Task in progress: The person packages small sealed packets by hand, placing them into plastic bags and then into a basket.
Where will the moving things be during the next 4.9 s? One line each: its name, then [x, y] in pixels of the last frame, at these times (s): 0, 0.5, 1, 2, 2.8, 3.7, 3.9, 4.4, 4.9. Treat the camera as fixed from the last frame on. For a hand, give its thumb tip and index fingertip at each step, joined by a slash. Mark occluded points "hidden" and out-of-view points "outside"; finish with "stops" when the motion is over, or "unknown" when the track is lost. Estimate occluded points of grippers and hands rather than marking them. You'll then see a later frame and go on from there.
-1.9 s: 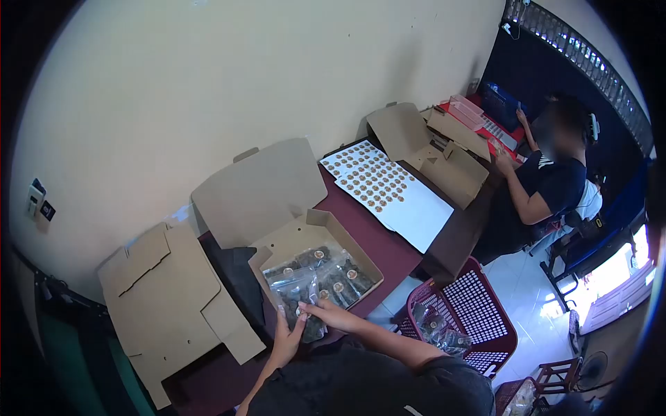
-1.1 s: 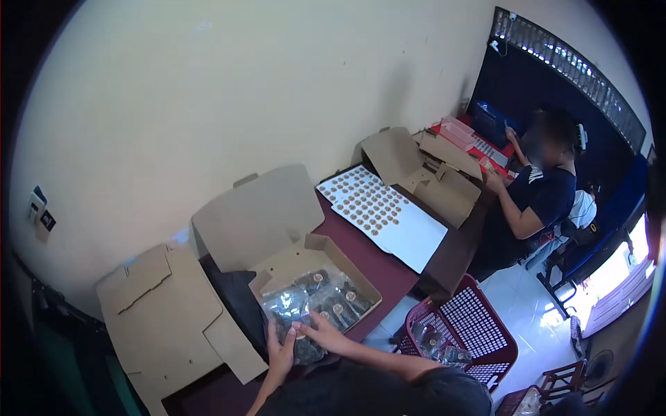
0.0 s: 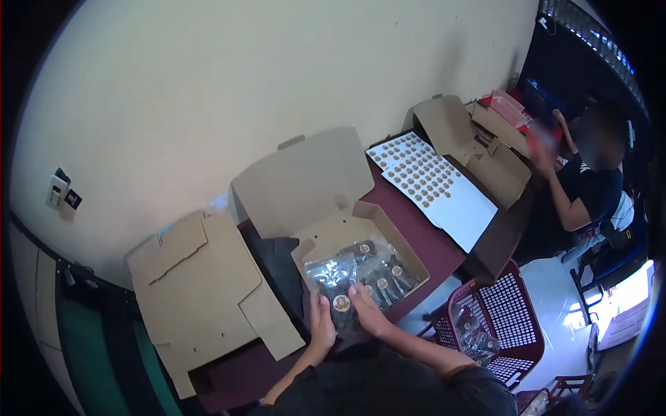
left hand: [325, 299]/[319, 286] [333, 297]/[325, 284] [331, 303]/[320, 287] [328, 307]/[322, 292] [338, 308]/[329, 293] [327, 303]/[320, 291] [336, 303]/[319, 288] [329, 303]/[317, 288] [323, 302]/[314, 288]
right hand: [346, 292]/[345, 282] [344, 293]/[340, 284] [343, 301]/[341, 286] [344, 304]/[336, 296] [354, 297]/[344, 293] [345, 293]/[339, 288] [341, 293]/[334, 291] [334, 298]/[330, 289] [336, 295]/[327, 289]

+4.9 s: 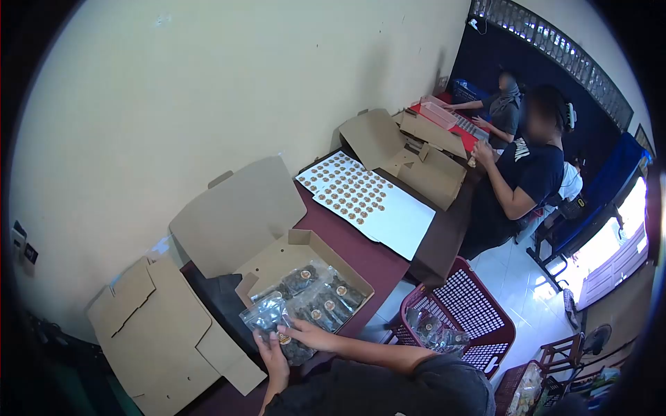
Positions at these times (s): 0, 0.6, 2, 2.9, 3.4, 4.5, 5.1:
clear zip bag of dark pieces with round sticker: [279, 331] [283, 331] [297, 332] [279, 328] [296, 330] [282, 340] [285, 340]
left hand: [271, 334]/[261, 322] [291, 340]/[265, 321] [286, 331]/[286, 331] [285, 340]/[276, 314] [293, 333]/[285, 336] [261, 345]/[268, 340] [266, 348]/[267, 344]
right hand: [280, 327]/[273, 320] [283, 322]/[280, 326] [304, 322]/[305, 320] [286, 321]/[281, 311] [288, 326]/[291, 294] [294, 333]/[287, 331] [302, 331]/[299, 327]

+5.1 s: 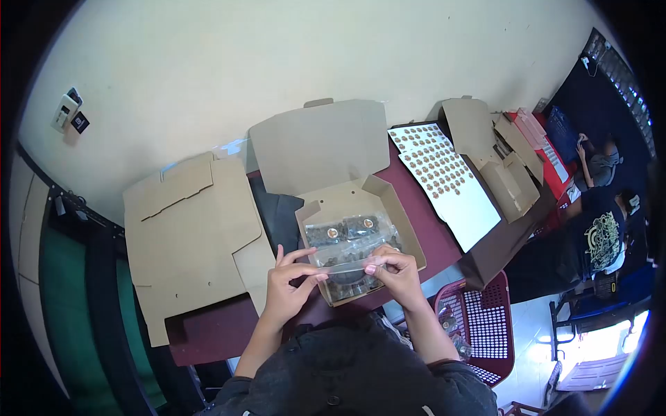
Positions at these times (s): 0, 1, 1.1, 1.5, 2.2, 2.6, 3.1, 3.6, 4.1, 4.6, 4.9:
clear zip bag of dark pieces with round sticker: [347, 276] [352, 284] [354, 291] [356, 284] [343, 276] [342, 279] [351, 284] [350, 279] [384, 251] [348, 264] [339, 266]
left hand: [323, 277]/[325, 274] [346, 280]/[346, 274] [341, 279]/[345, 275] [332, 286]/[346, 269] [340, 277]/[334, 259] [331, 279]/[332, 265] [354, 303]/[337, 266] [356, 298]/[343, 272] [348, 301]/[345, 288] [348, 299]/[345, 293] [340, 288]/[338, 287]
right hand: [367, 273]/[365, 268] [357, 274]/[359, 276] [362, 267]/[365, 273] [377, 255]/[376, 270] [345, 274]/[344, 260] [352, 273]/[343, 270] [351, 287]/[349, 267] [349, 279]/[351, 266] [391, 244]/[387, 240] [345, 261]/[355, 253] [342, 261]/[347, 261]

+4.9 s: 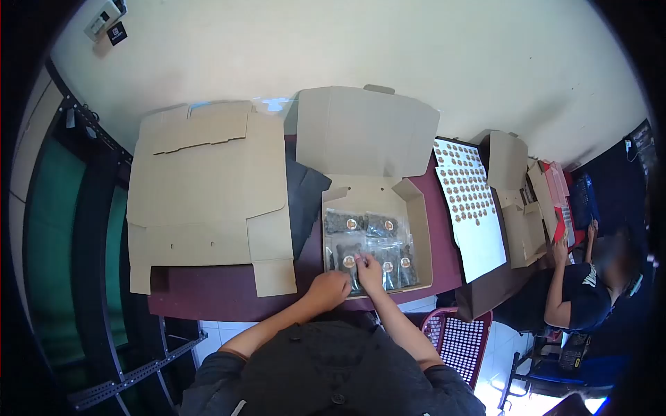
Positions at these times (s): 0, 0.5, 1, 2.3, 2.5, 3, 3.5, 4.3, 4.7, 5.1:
clear zip bag of dark pieces with round sticker: hidden hidden hidden hidden hidden [422, 378] [422, 378] [406, 378] [408, 376] [447, 379]
left hand: [348, 285]/[345, 283] [352, 277]/[354, 253] [358, 284]/[358, 252] [364, 280]/[368, 263] [361, 281]/[366, 264] [364, 282]/[370, 264] [444, 335]/[458, 326] [404, 375]/[408, 368] [405, 373]/[404, 367] [443, 375]/[440, 373]
right hand: [356, 256]/[359, 257] [351, 267]/[354, 257] [362, 271]/[375, 249] [388, 269]/[401, 258] [389, 269]/[402, 258] [396, 264]/[407, 253] [447, 343]/[457, 337] [399, 379]/[394, 381] [407, 377]/[401, 377] [442, 383]/[439, 382]

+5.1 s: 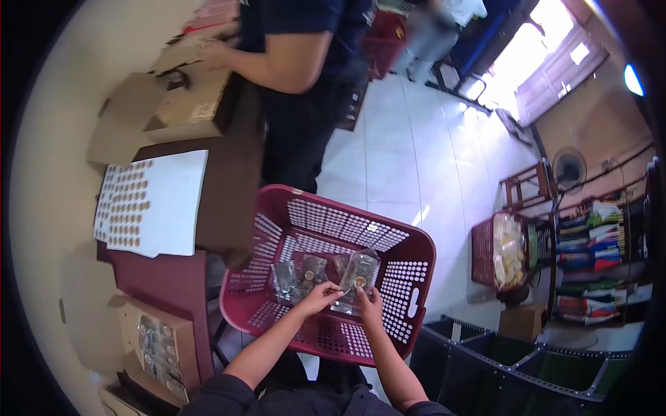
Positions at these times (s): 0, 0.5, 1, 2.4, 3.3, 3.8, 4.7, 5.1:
clear zip bag of dark pieces with round sticker: [357, 281] [159, 380] [142, 415] [126, 396] stops
left hand: [342, 294]/[341, 292] [120, 360]/[132, 351] outside/[140, 403] [126, 407]/[122, 396] [129, 408]/[125, 396] [136, 406]/[123, 395] stops
right hand: [360, 290]/[362, 286] [175, 386]/[157, 368] [122, 410]/[112, 401] [121, 397]/[124, 390] [120, 401]/[123, 392] [123, 397]/[129, 394] [120, 396]/[127, 393] [123, 404]/[127, 398]

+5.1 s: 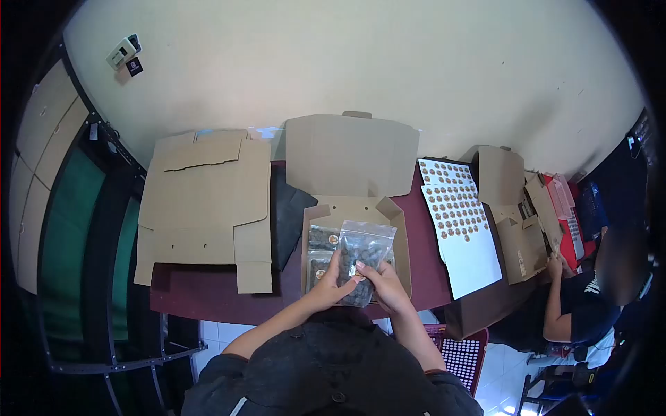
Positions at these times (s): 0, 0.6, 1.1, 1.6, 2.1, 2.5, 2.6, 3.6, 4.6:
clear zip bag of dark pieces with round sticker: [362, 263] [366, 276] [351, 282] [363, 260] [348, 251] [346, 257] [343, 264] [378, 276] [387, 266]
left hand: [358, 281]/[345, 244] [362, 285]/[360, 256] [343, 264]/[347, 266] [342, 260]/[341, 241] [351, 255]/[346, 247] [339, 244]/[342, 245] [333, 245]/[338, 246] [351, 264]/[355, 264] [384, 274]/[377, 252]
right hand: [361, 264]/[355, 260] [383, 255]/[378, 257] [363, 270]/[360, 271] [381, 251]/[375, 245] [356, 241]/[367, 225] [350, 241]/[347, 240] [355, 248]/[350, 247] [401, 268]/[396, 264] [398, 277]/[417, 260]

